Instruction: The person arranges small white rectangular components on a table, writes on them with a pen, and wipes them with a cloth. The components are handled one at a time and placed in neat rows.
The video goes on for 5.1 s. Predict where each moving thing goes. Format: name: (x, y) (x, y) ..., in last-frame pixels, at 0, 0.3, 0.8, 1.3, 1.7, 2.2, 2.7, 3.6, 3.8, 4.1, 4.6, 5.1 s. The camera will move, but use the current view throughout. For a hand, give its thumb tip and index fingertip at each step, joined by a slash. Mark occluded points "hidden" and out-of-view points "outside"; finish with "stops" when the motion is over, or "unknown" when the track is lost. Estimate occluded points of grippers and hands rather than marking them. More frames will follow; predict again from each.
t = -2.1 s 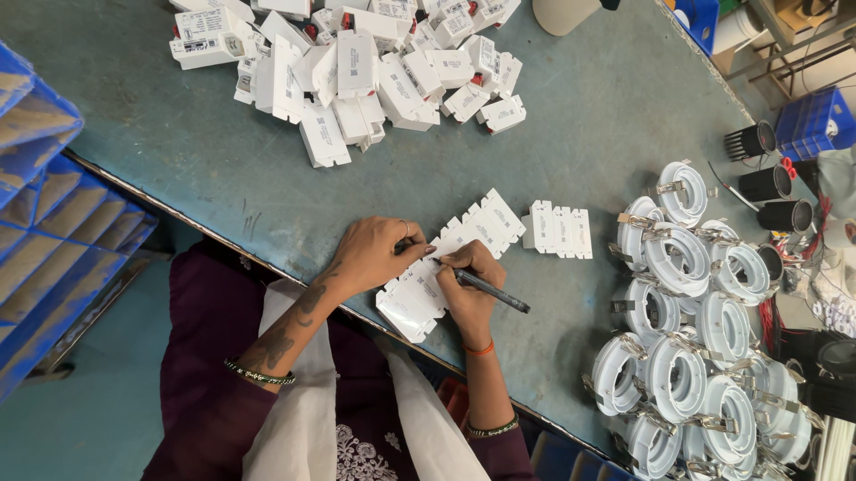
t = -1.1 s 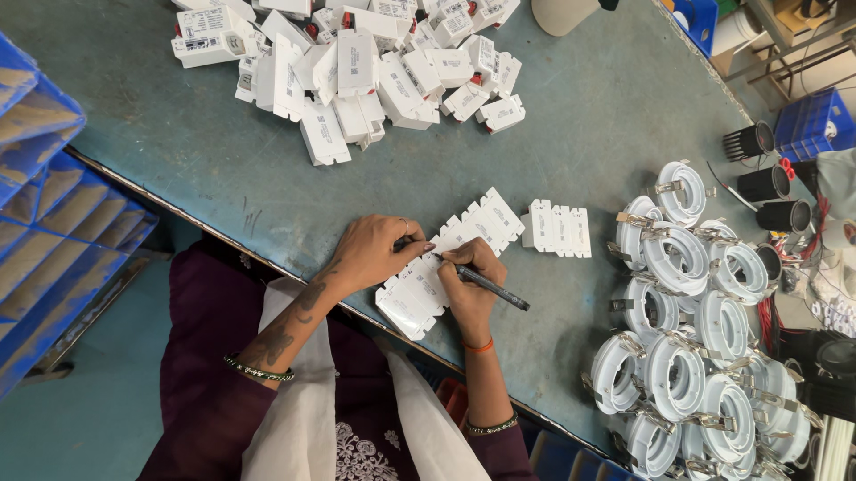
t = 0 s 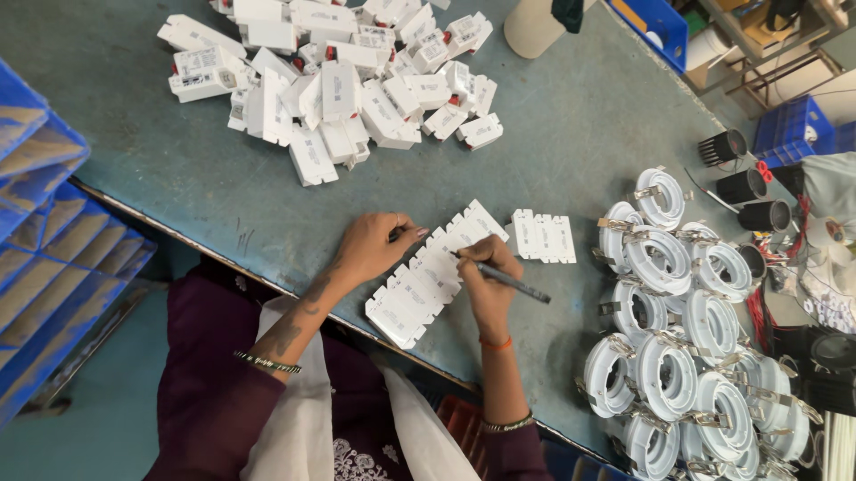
black marker pen: (510, 281) (496, 267) (486, 267) (486, 268) (487, 269) (487, 266) (488, 267) (487, 266) (490, 266) (511, 266) (515, 244) (505, 245)
black pen cap: (396, 234) (407, 233) (407, 234) (407, 234) (408, 235) (406, 234) (406, 234) (405, 235) (406, 234) (406, 232) (430, 214) (431, 216)
left hand: (424, 230)/(416, 233) (436, 239)/(423, 237) (432, 238)/(422, 238) (431, 237)/(421, 238) (431, 238)/(421, 238) (431, 237)/(422, 238) (431, 236)/(419, 238) (430, 236)/(420, 240) (430, 238)/(420, 240) (432, 234)/(420, 235) (458, 217)/(448, 216) (455, 220)/(447, 218)
right hand: (466, 261)/(469, 263) (453, 254)/(452, 252) (445, 252)/(448, 251) (447, 251)/(450, 253) (447, 250)/(450, 253) (448, 248)/(451, 252) (449, 249)/(453, 253) (450, 247)/(454, 251) (452, 247)/(455, 251) (471, 250)/(473, 254) (476, 233)/(478, 234) (469, 234)/(469, 235)

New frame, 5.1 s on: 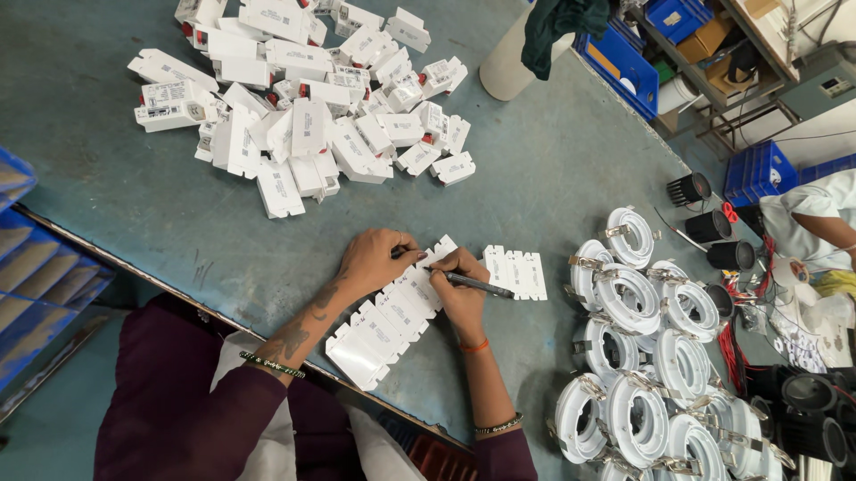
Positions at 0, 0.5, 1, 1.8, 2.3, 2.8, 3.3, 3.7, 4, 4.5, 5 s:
black marker pen: (472, 282) (475, 284) (478, 284) (476, 282) (477, 282) (478, 282) (507, 289) (515, 291) (515, 291) (516, 292) (499, 279)
left hand: (423, 256)/(416, 254) (422, 256)/(415, 254) (422, 256)/(415, 254) (422, 255)/(415, 254) (423, 256)/(415, 253) (423, 256)/(415, 255) (435, 247)/(434, 245) (491, 267)/(488, 265) (490, 268)/(486, 264) (484, 263)/(480, 259) (444, 238)/(442, 234)
right hand: (437, 270)/(437, 271) (438, 270)/(440, 272) (440, 270)/(441, 271) (440, 267)/(442, 268) (442, 266)/(445, 268) (442, 267)/(445, 269) (473, 265)/(473, 265) (492, 268)/(488, 276) (493, 271)/(486, 277) (495, 269)/(491, 274) (479, 262)/(481, 258)

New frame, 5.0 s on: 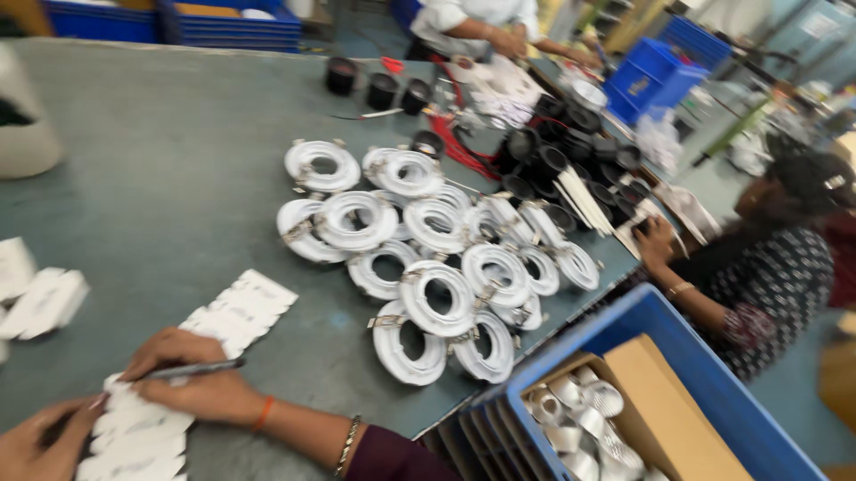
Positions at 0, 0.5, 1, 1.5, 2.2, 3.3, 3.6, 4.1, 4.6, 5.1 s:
black marker pen: (185, 370) (189, 360) (175, 354) (173, 360) (175, 357) (175, 356) (174, 357) (176, 355) (177, 354) (188, 342)
left hand: (111, 382)/(112, 375) (88, 402)/(87, 403) (82, 409)/(80, 409) (84, 412)/(83, 410) (88, 411)/(87, 406) (87, 412)/(88, 405) (87, 412)/(86, 407) (87, 412)/(89, 406) (87, 411)/(87, 407) (78, 411)/(78, 410)
right hand: (135, 389)/(133, 383) (144, 389)/(142, 390) (131, 384)/(135, 385) (128, 391)/(132, 392) (129, 388)/(134, 391) (131, 384)/(135, 386) (130, 385)/(132, 387) (131, 383)/(136, 386) (132, 382)/(136, 384) (140, 352)/(135, 358)

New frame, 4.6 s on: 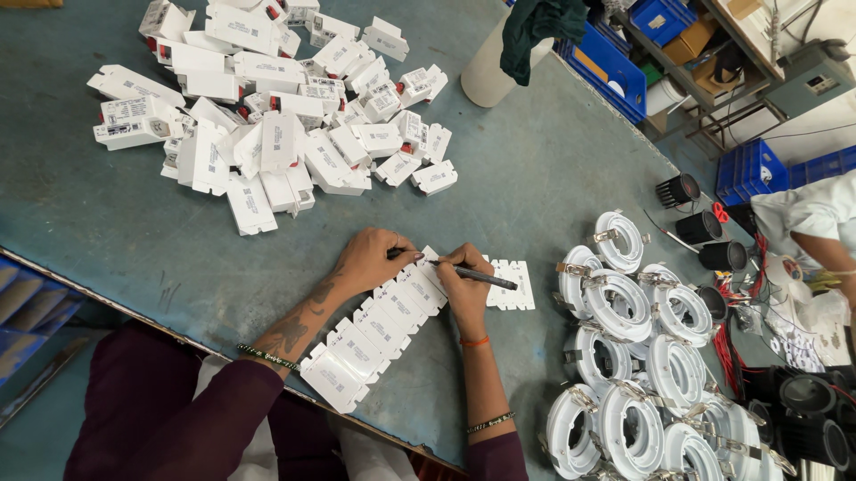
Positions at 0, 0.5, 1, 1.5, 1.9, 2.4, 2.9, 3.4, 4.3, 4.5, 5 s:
black marker pen: (477, 275) (503, 279) (539, 322) (505, 314) (503, 303) (508, 315) (470, 335) (466, 328) stops
pair of white rectangular components: (428, 275) (428, 275) (428, 275) (428, 275) (428, 275) (428, 275) (428, 275) (433, 271) (447, 265) (451, 264) (461, 261)
left hand: (418, 256)/(415, 252) (417, 252)/(411, 249) (415, 251)/(406, 251) (419, 252)/(410, 252) (419, 250)/(412, 251) (419, 252)/(411, 251) (405, 284)/(394, 276) (428, 273)/(414, 266) (434, 287)/(445, 237) (441, 291)/(448, 229) (452, 298)/(448, 232)
right hand: (444, 263)/(446, 268) (476, 258)/(474, 258) (528, 292)/(553, 286) (475, 304)/(543, 289) (477, 290)/(537, 288) (490, 295)/(538, 278) (445, 324)/(478, 283) (442, 317)/(478, 283) (448, 308)/(482, 284) (454, 306)/(486, 283) (467, 304)/(494, 284)

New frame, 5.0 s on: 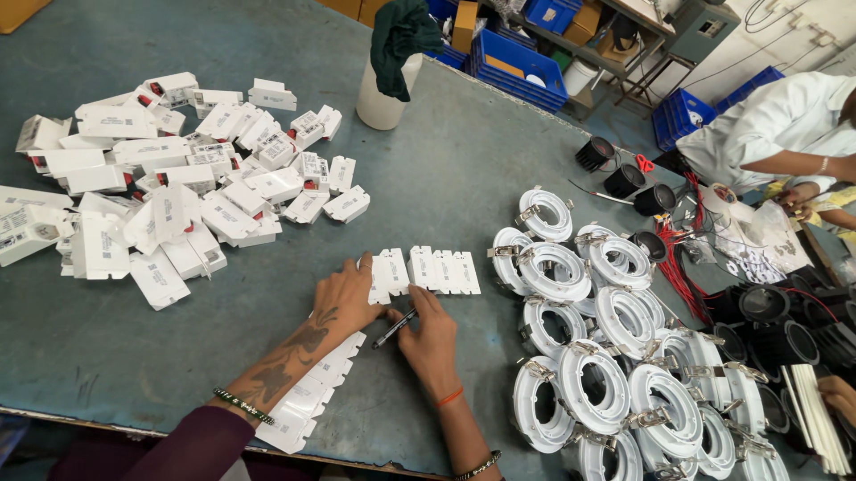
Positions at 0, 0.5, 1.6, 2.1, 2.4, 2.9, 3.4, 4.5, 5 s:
black marker pen: (395, 329) (471, 317) (475, 323) (471, 325) (470, 325) (468, 323) (463, 324) stops
white rectangular component: (276, 184) (276, 184) (281, 185) (278, 186) (273, 188) (281, 185) (295, 246) (324, 277) (348, 295)
left hand: (385, 311)/(364, 251) (392, 308)/(380, 242) (256, 222)/(260, 205) (273, 225)/(262, 200) (268, 211)/(242, 188) (272, 216)/(258, 154) (309, 254)/(259, 220) (290, 286)/(322, 251) (320, 301)/(339, 275)
right hand: (391, 311)/(412, 285) (472, 289)/(486, 275) (471, 292)/(480, 280) (462, 295)/(472, 284) (461, 296)/(469, 285) (460, 295)/(466, 284) (456, 293)/(465, 282) stops

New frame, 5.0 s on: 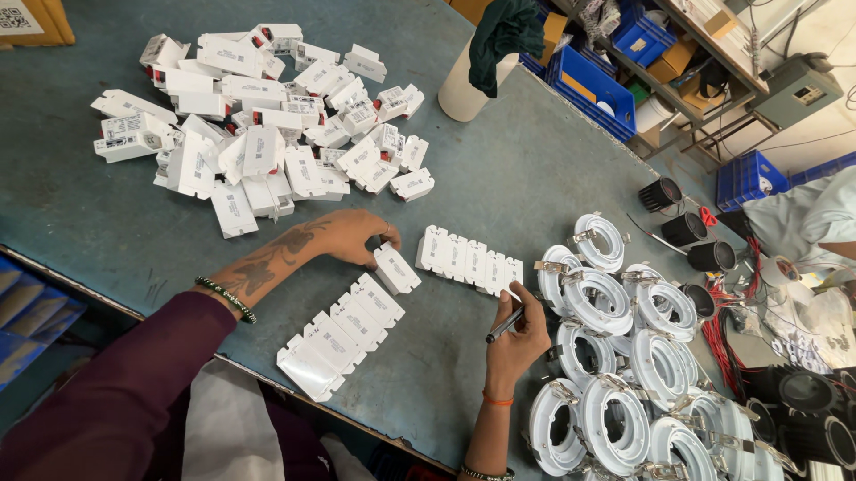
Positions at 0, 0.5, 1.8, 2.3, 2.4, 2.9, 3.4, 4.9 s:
black marker pen: (506, 323) (504, 328) (428, 278) stops
black pen cap: (374, 242) (374, 244) (347, 255) stops
left hand: (371, 267)/(394, 247) (381, 259)/(390, 253) (368, 264)/(364, 259) stops
right hand: (505, 291)/(516, 283) (499, 293)/(499, 282) (388, 276)/(390, 275) stops

